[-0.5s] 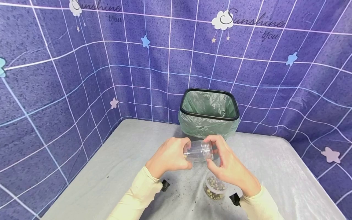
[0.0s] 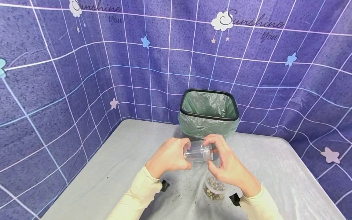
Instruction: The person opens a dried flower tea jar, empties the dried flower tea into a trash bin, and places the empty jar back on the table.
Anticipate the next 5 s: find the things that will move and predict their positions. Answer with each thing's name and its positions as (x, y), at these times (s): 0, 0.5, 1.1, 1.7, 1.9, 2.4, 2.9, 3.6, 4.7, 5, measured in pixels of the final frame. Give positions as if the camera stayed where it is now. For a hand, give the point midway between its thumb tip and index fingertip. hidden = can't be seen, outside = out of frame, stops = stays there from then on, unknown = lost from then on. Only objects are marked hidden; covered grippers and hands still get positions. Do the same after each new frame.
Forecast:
tall clear plastic jar: (194, 152) (194, 151) (193, 150) (187, 143) (185, 140) (177, 138) (169, 135) (161, 131) stops
clear round jar lid: (209, 152) (210, 153) (211, 153) (211, 154) (209, 156) (199, 163) (190, 169) hidden (177, 187) (177, 188)
left hand: (184, 159) (184, 158) (183, 157) (178, 150) (177, 149) (170, 147) (163, 144) (155, 141) stops
right hand: (204, 154) (206, 155) (207, 155) (207, 156) (204, 158) (195, 164) (186, 170) (176, 181) (173, 190) (173, 190)

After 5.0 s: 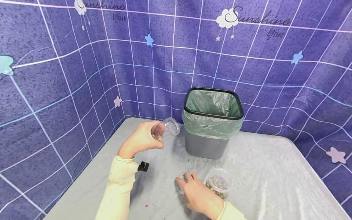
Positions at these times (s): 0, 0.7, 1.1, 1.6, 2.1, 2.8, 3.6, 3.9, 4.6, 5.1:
tall clear plastic jar: (165, 130) (164, 129) (163, 128) (163, 129) (162, 128) (161, 126) (162, 122) (161, 120) (163, 119) (163, 118)
left hand: (159, 139) (158, 139) (157, 139) (157, 139) (157, 138) (156, 137) (157, 133) (157, 130) stops
right hand: (177, 188) (177, 189) (176, 189) (177, 188) (177, 184) (184, 164) (224, 130) (227, 119) (224, 122) (225, 122)

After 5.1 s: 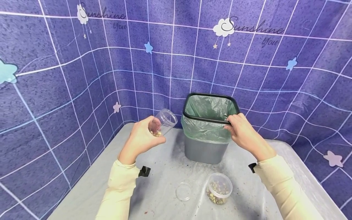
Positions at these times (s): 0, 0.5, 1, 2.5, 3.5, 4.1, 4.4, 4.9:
tall clear plastic jar: (163, 123) (163, 119) (171, 108) (183, 89) (191, 86) (192, 90) (195, 92) (197, 94)
left hand: (158, 133) (158, 128) (164, 117) (174, 97) (178, 92) (180, 93) (183, 92) (185, 92)

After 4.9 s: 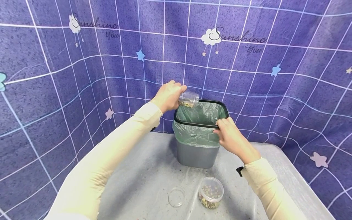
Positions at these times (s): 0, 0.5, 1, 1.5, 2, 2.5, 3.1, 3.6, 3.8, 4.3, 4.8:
tall clear plastic jar: (188, 99) (191, 101) (192, 102) stops
left hand: (176, 97) (179, 97) (182, 96) (181, 97) (181, 97) (183, 96) (187, 95) (192, 97) (194, 98) (194, 98) (190, 96)

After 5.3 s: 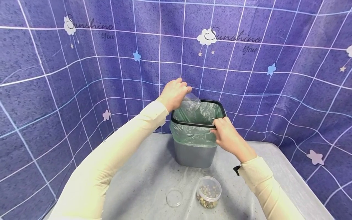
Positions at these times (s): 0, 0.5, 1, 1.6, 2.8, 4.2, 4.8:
tall clear plastic jar: (189, 100) (187, 95) (184, 87) (168, 90) (155, 143) (155, 178) (155, 179)
left hand: (180, 94) (176, 95) (174, 93) (166, 98) (154, 151) (157, 182) (156, 184)

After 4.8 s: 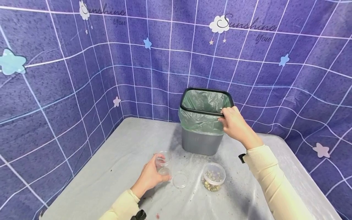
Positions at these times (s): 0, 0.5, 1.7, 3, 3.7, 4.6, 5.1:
short lidded jar of dried flower tea: (213, 177) (213, 177) (213, 177) (213, 177) (215, 176) (215, 170) (216, 154)
left hand: (164, 168) (164, 168) (173, 154) (208, 173) (209, 179) (209, 172) (210, 157)
right hand: (217, 119) (217, 118) (215, 116) (233, 126) (229, 143) (221, 143) (220, 135)

